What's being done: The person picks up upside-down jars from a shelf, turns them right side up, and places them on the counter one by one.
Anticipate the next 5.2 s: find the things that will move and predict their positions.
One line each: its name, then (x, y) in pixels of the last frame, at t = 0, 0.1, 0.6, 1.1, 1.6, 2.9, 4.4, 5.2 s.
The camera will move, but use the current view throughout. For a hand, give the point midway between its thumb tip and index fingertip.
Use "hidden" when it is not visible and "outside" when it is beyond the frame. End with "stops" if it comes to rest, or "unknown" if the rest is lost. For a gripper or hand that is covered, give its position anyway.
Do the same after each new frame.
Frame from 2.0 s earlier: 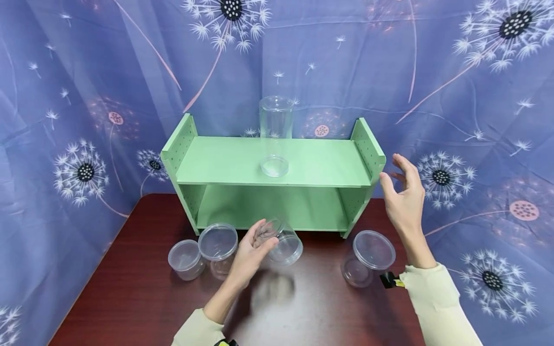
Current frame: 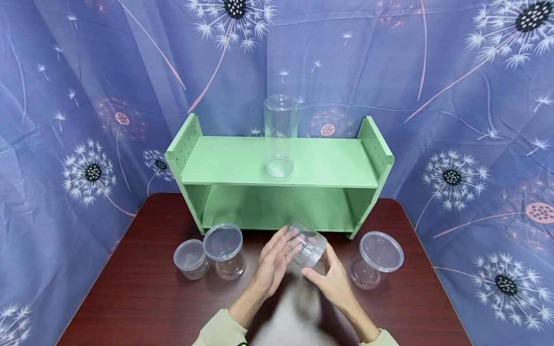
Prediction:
short clear plastic jar with lid: (305, 244) (306, 244) (309, 246) (312, 246) (322, 244) (356, 233) (338, 244) (330, 252)
left hand: (289, 232) (289, 232) (293, 235) (289, 235) (271, 210) (207, 128) (178, 141) (176, 145)
right hand: (311, 252) (310, 252) (314, 251) (324, 249) (339, 245) (373, 231) (348, 240) (337, 247)

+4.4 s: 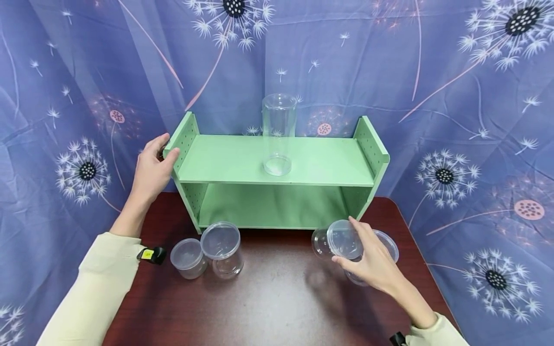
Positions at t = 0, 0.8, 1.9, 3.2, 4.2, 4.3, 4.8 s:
short clear plastic jar with lid: (336, 241) (327, 250) (323, 264) stops
right hand: (345, 237) (334, 245) (329, 258) (327, 258) (334, 231) (337, 222) (344, 167)

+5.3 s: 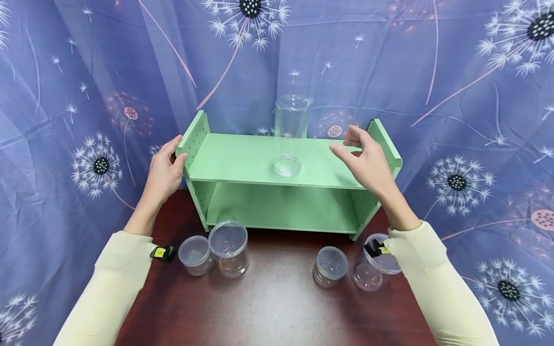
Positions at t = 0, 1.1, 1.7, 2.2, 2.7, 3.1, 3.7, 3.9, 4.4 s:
tall clear plastic jar with lid: (290, 136) (290, 136) (290, 137) (295, 138) (317, 143) (343, 147) (387, 160) (397, 167) (408, 193)
right hand: (343, 135) (300, 106) (291, 105) (299, 106) (324, 112) (356, 115) (409, 131) (424, 140) (439, 171)

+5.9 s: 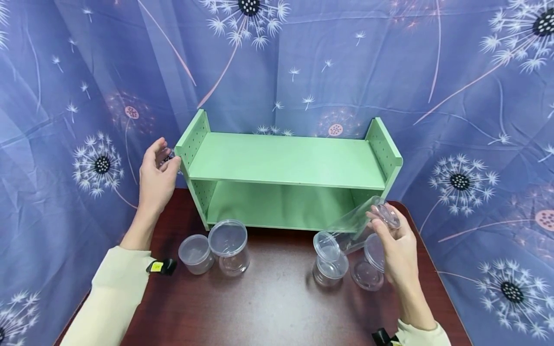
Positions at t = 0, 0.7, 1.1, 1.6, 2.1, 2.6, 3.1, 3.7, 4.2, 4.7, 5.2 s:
tall clear plastic jar with lid: (354, 230) (341, 232) (335, 233) (328, 235) (325, 236) (323, 236) (320, 239) (318, 240) (314, 238) (298, 231) (282, 221)
left hand: (173, 145) (202, 183) (231, 200) (264, 220) (278, 235) (285, 247) (289, 252) (292, 252) (285, 249) (267, 239) (248, 227)
right hand: (383, 212) (370, 216) (364, 217) (360, 219) (358, 221) (357, 221) (355, 223) (355, 223) (351, 225) (363, 219) (394, 198)

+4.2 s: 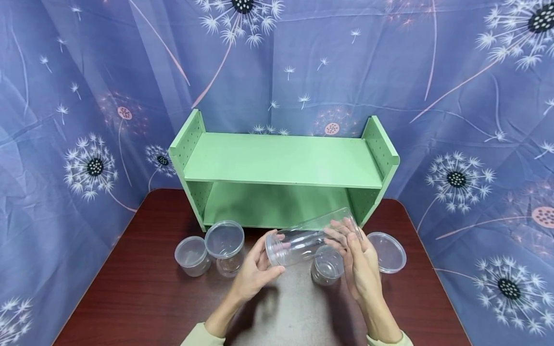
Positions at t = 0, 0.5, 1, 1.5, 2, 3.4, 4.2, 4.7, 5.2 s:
tall clear plastic jar with lid: (312, 238) (295, 232) (278, 221) (267, 215) (265, 214) (273, 226) (278, 251) (277, 255) (277, 256)
left hand: (283, 250) (263, 240) (244, 228) (231, 218) (231, 211) (265, 211) (279, 235) (281, 240) (282, 240)
right hand: (348, 224) (360, 218) (392, 197) (422, 168) (406, 149) (395, 151) stops

